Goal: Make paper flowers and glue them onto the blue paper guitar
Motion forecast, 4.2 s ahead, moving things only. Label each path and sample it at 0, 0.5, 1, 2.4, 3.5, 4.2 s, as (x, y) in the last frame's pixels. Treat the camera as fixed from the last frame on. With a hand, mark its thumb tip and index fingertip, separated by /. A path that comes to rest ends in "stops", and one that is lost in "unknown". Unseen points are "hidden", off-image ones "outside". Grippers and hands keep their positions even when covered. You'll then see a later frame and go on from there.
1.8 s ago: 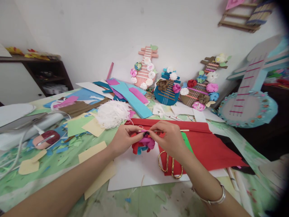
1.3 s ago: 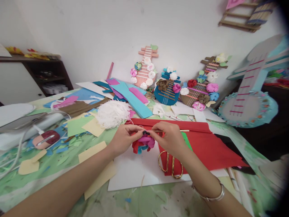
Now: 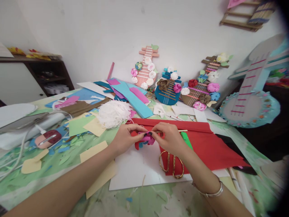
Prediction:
pink, blue and red paper flower cluster: (145, 140) (144, 137) (144, 130) (145, 130) (143, 138) (143, 137)
left hand: (145, 134)/(147, 133) (144, 136)/(146, 136) (141, 133)/(144, 135) (142, 132)/(146, 134) (139, 133)/(144, 136) (139, 132)/(145, 135)

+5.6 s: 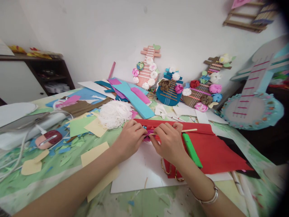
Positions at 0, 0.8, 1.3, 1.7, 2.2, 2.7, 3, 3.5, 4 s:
thin wooden stick: (183, 131) (184, 131) (184, 130) (185, 130) (152, 103) (153, 107) stops
left hand: (145, 133)/(146, 136) (145, 133)/(147, 136) (145, 134)/(147, 136) (145, 134)/(147, 136) (147, 129)/(148, 128) (149, 130)/(150, 130) (148, 130)/(150, 130) (149, 130)/(148, 132) (147, 130)/(145, 131)
right hand: (153, 133)/(157, 138) (152, 133)/(157, 138) (152, 133)/(156, 139) (153, 133)/(154, 136) (150, 133)/(151, 132) (152, 133)/(153, 134) (153, 132)/(153, 134) (154, 132)/(154, 134) (158, 127)/(159, 131)

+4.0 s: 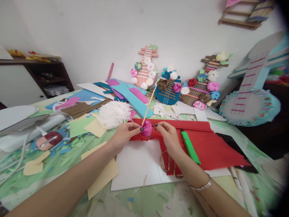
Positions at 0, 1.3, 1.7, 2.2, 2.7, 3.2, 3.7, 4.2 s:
pink, blue and red paper flower cluster: (145, 130) (149, 142) (151, 150) (150, 153) (150, 154) (149, 154) (149, 156) (152, 161)
thin wooden stick: (149, 106) (156, 119) (160, 125) (164, 130) (165, 132) (166, 133) (166, 136) (181, 158)
left hand: (145, 128)/(143, 130) (147, 146)/(147, 142) (148, 149)/(149, 146) (149, 152)/(148, 149) (148, 155)/(147, 151) (148, 155)/(146, 151) (148, 156)/(146, 150) (150, 157)/(149, 153)
right hand: (156, 126)/(157, 130) (156, 136)/(155, 135) (162, 145)/(158, 143) (158, 148)/(156, 147) (157, 147)/(156, 149) (157, 148)/(155, 148) (156, 148)/(155, 147) (162, 146)/(159, 142)

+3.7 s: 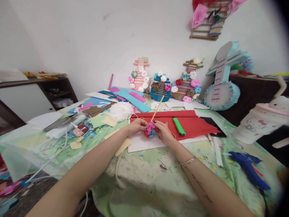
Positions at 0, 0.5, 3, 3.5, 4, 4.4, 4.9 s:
pink, blue and red paper flower cluster: (150, 130) (152, 132) hidden (155, 127) (148, 128) stops
thin wooden stick: (157, 110) (162, 114) (151, 120) stops

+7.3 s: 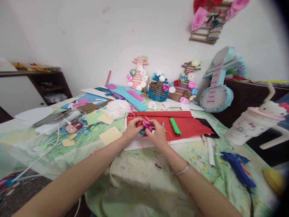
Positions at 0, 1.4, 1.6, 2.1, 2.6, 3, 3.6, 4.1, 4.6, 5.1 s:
left hand: (148, 125)/(145, 123) (144, 132)/(148, 122) (143, 129)/(145, 119) (143, 129)/(146, 121) (143, 127)/(147, 122) stops

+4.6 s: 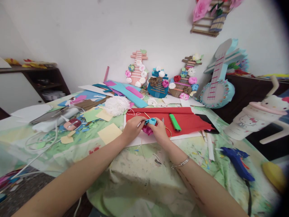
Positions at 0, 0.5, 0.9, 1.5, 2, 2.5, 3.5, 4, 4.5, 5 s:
pink, blue and red paper flower cluster: (149, 126) (147, 125) (147, 127) (145, 127) (148, 124) (149, 122) (148, 122) (143, 119) (143, 118) hidden
left hand: (143, 122)/(147, 121) (141, 123)/(147, 118) (143, 121)/(148, 119) (144, 120)/(147, 120) (144, 118)/(145, 115) (147, 125)/(146, 120) (146, 125)/(145, 117) (144, 120)/(142, 115) (144, 116)/(141, 115) unknown
right hand: (148, 124)/(150, 123) (146, 125)/(149, 119) (146, 127)/(148, 120) (144, 127)/(146, 121) (149, 122)/(151, 119) (148, 123)/(151, 118) (147, 126)/(148, 117) (155, 116)/(153, 114) (161, 94)/(161, 94) (165, 85)/(166, 85)

